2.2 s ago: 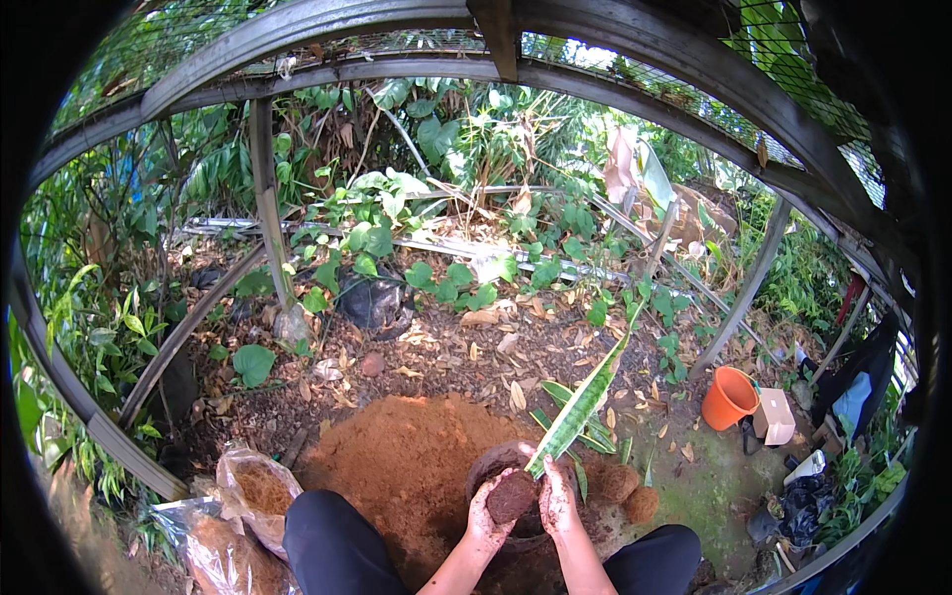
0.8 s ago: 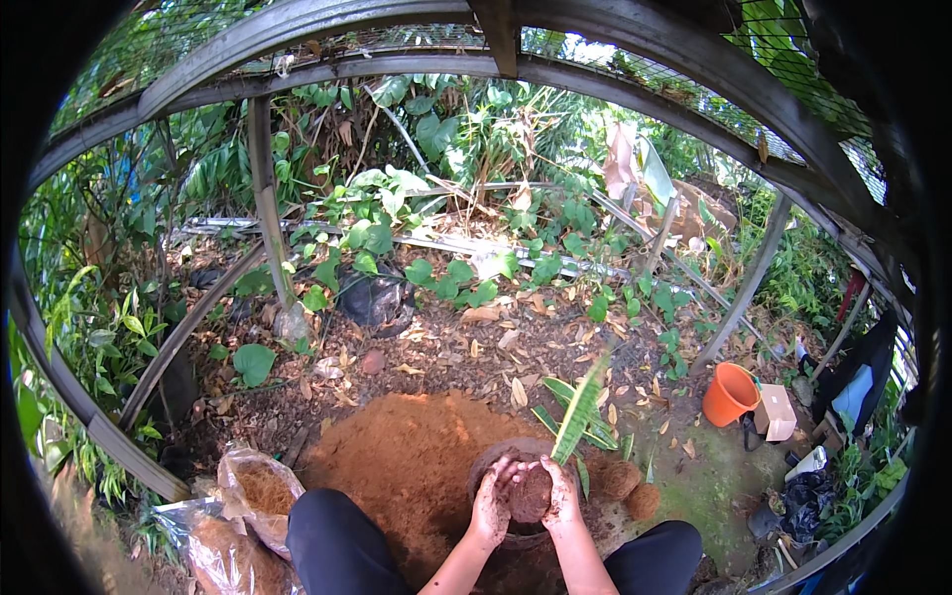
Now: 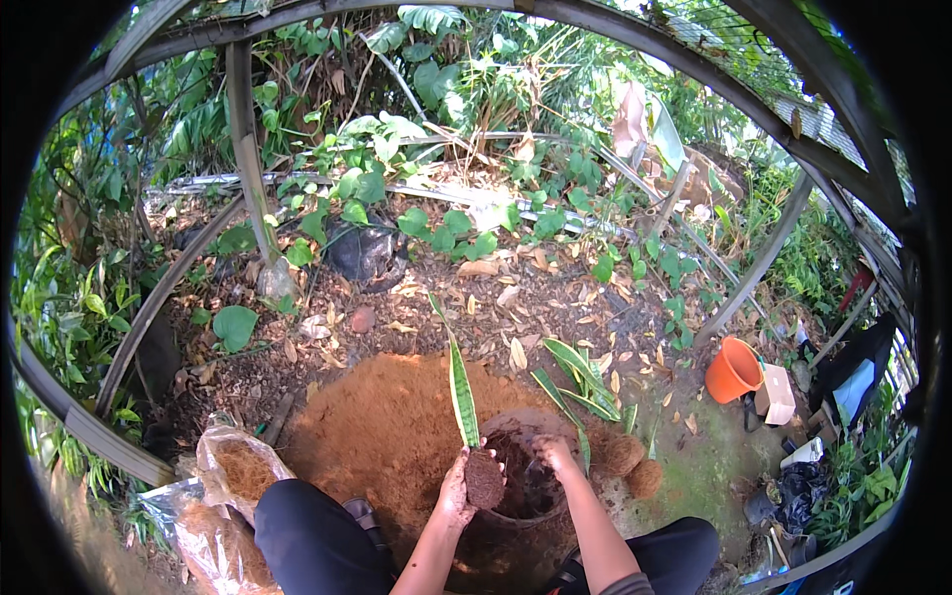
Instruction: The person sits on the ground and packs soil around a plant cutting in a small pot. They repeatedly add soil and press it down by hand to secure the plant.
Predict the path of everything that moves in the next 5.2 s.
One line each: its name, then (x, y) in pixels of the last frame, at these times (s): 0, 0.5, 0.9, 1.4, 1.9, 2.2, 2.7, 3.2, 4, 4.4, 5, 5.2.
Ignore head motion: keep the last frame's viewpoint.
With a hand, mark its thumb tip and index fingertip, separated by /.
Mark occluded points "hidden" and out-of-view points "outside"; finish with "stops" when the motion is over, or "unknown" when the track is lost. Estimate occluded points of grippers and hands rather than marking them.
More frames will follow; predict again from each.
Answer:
snake plant cutting with soil ball: (482, 476) (476, 470) (485, 473) (486, 473) (485, 474) (485, 475) (483, 472) (483, 470) (511, 481) (503, 478) (499, 473) (495, 471)
left hand: (464, 449)/(484, 443) (457, 445)/(478, 441) (467, 447)/(487, 444) (468, 449)/(486, 447) (468, 450)/(487, 447) (468, 450)/(487, 447) (462, 448)/(486, 445) (462, 445)/(482, 441) (503, 458)/(503, 450) (495, 452)/(495, 445) (482, 445)/(486, 435) (477, 442)/(481, 432)
right hand: (536, 443)/(531, 447) (516, 473)/(520, 454) (537, 502)/(537, 501) (540, 514)/(541, 514) (546, 522)/(547, 524) (538, 521)/(540, 524) (538, 526)/(542, 521) (547, 450)/(538, 444) (518, 467)/(520, 454) (512, 475)/(513, 464) (517, 480)/(510, 468) (517, 483)/(509, 474)

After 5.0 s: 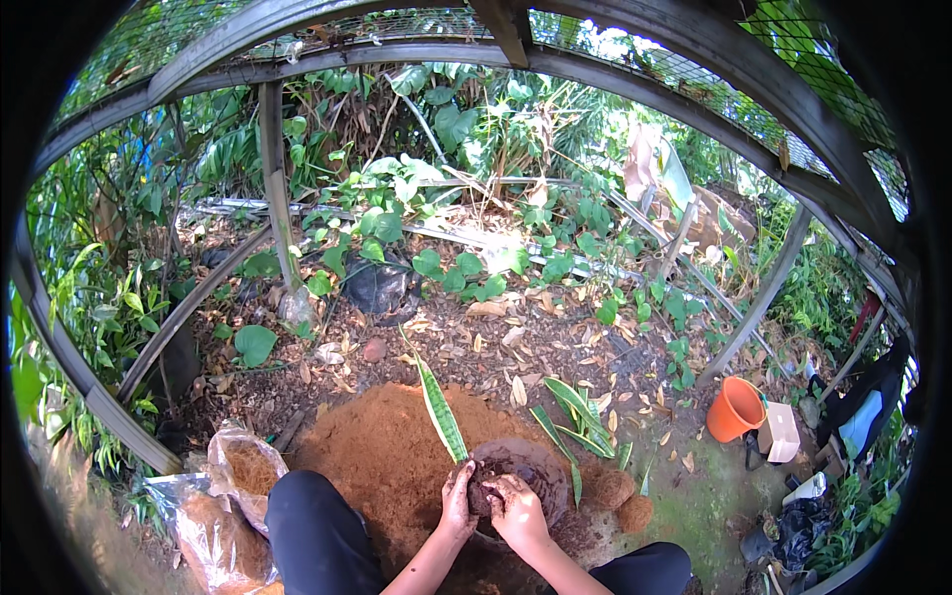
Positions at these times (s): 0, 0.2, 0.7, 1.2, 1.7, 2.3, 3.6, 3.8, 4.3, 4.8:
left hand: (468, 466)/(473, 458) (463, 463)/(469, 455) (468, 464)/(476, 458) (486, 473)/(501, 467) (471, 466)/(489, 461) (464, 460)/(469, 451) (476, 468)/(496, 463) (475, 467)/(501, 460) (466, 464)/(494, 453) (448, 457)/(472, 444)
right hand: (495, 499)/(489, 486) (495, 502)/(488, 492) (497, 501)/(488, 490) (511, 495)/(502, 479) (499, 505)/(486, 487) (482, 522)/(475, 497) (486, 502)/(501, 463) (486, 501)/(495, 464) (499, 495)/(500, 463) (483, 515)/(490, 475)

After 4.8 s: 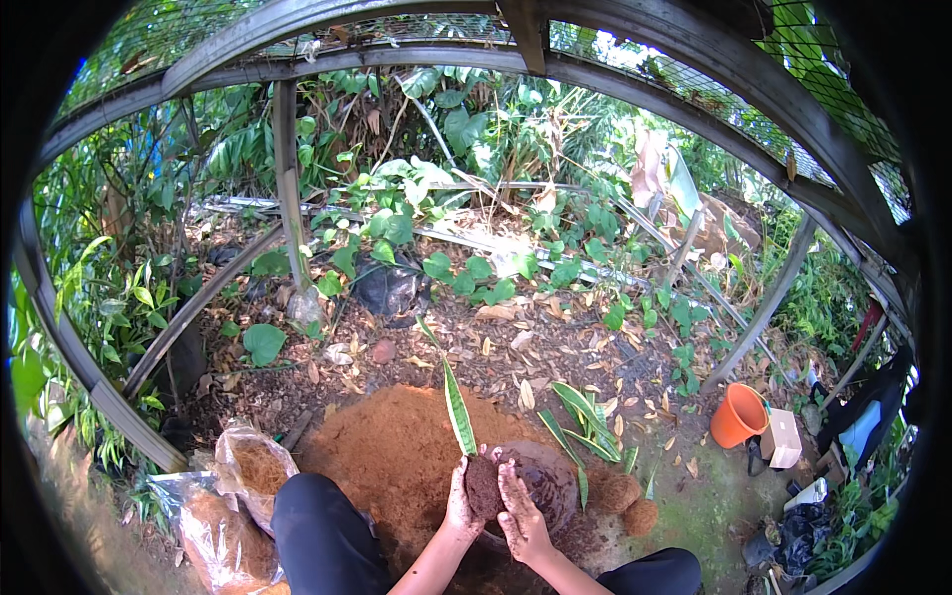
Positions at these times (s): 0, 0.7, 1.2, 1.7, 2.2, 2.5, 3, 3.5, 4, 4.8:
snake plant cutting with soil ball: (482, 485) (485, 487) (500, 494) (507, 498) (499, 498) (497, 491) (486, 483) (477, 485) (490, 486) (492, 484)
left hand: (462, 459)/(485, 446) (472, 459)/(486, 452) (484, 469)/(505, 463) (496, 478)/(515, 471) (485, 475)/(504, 469) (479, 470)/(499, 466) (465, 464)/(486, 457) (455, 463)/(476, 452) (468, 462)/(495, 456) (463, 462)/(495, 459)
right hand: (497, 516)/(504, 476) (486, 529)/(488, 491) (503, 508)/(502, 477) (511, 502)/(511, 471) (495, 515)/(496, 480) (486, 523)/(488, 493) (485, 532)/(480, 506) (488, 530)/(478, 509) (487, 523)/(485, 493) (486, 520)/(480, 499)

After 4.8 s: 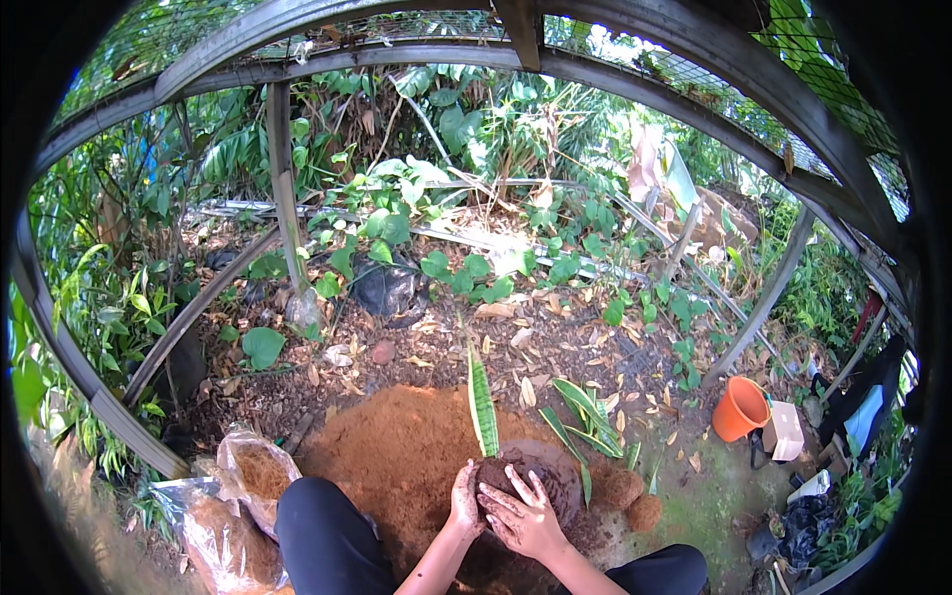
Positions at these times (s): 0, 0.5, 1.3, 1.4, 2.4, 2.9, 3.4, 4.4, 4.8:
snake plant cutting with soil ball: (495, 483) (502, 491) (509, 499) (511, 498) (513, 494) (508, 488) (508, 476) stops
left hand: (466, 462)/(498, 458) (484, 463)/(508, 462) (480, 473)/(519, 461) (480, 473)/(517, 461) (492, 469)/(510, 460) (478, 463)/(509, 459) (481, 441)/(510, 440) (475, 444)/(508, 444) (477, 448)/(504, 449)
right hand: (490, 520)/(483, 499) (512, 503)/(514, 468) (529, 494)/(519, 470) (532, 492)/(520, 470) (546, 483)/(524, 469) (521, 491)/(521, 466) (536, 466)/(521, 444) (528, 460)/(516, 457) (530, 464)/(514, 452)

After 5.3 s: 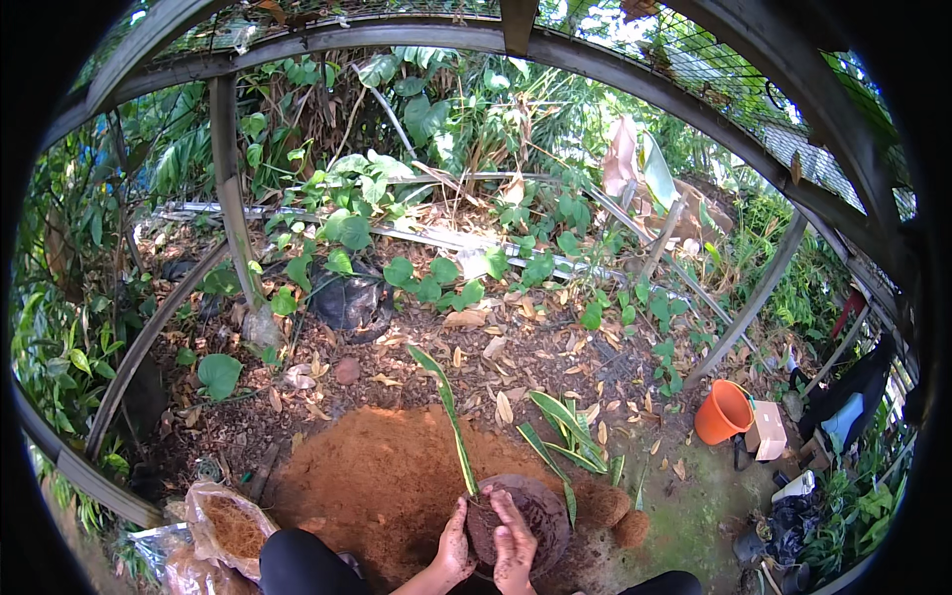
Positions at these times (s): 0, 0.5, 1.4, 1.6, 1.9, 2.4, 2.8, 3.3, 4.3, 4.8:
snake plant cutting with soil ball: (483, 525) (483, 532) (493, 531) (509, 530) (495, 533) (496, 538) (499, 539) (496, 541) (508, 532) (504, 529)
left hand: (457, 499)/(489, 493) (470, 503)/(493, 492) (470, 500)/(492, 497) (476, 502)/(502, 495) (471, 503)/(495, 503) (478, 511)/(499, 506) (481, 511)/(505, 504) (483, 514)/(498, 511) (476, 501)/(500, 490) (469, 515)/(489, 495)
right hand: (502, 526)/(501, 503) (495, 532)/(493, 513) (524, 528)/(514, 514) (547, 524)/(525, 511) (522, 529)/(503, 512) (526, 533)/(508, 520) (526, 533)/(511, 520) (523, 532)/(507, 522) (535, 524)/(521, 509) (533, 518)/(520, 500)

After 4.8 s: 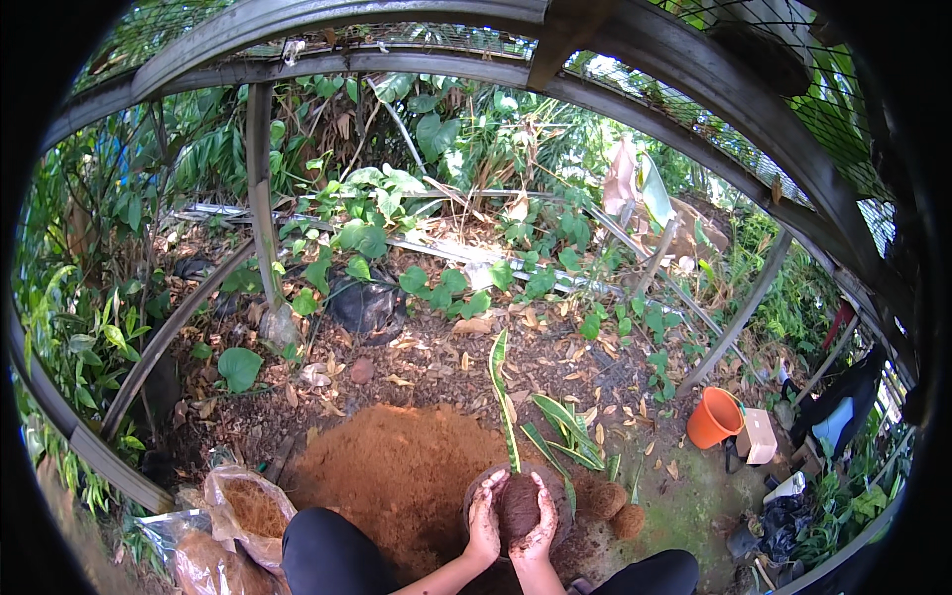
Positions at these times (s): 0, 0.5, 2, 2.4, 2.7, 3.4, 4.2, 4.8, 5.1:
snake plant cutting with soil ball: (518, 503) (517, 505) (486, 502) (483, 493) (480, 496) (482, 496) (474, 490) (476, 483) (473, 496)
left hand: (487, 489)/(503, 473) (496, 496)/(509, 480) (469, 486)/(491, 483) (466, 470)/(482, 475) (477, 474)/(487, 482) (471, 471)/(483, 480) (461, 464)/(468, 470) (460, 454)/(469, 460) (463, 468)/(474, 473)
right hand: (544, 491)/(531, 476) (546, 493)/(528, 478) (488, 507)/(486, 490) (502, 499)/(492, 483) (467, 521)/(461, 505) (470, 512)/(466, 498) (461, 502)/(460, 485) (510, 472)/(490, 468) (480, 490)/(474, 479)

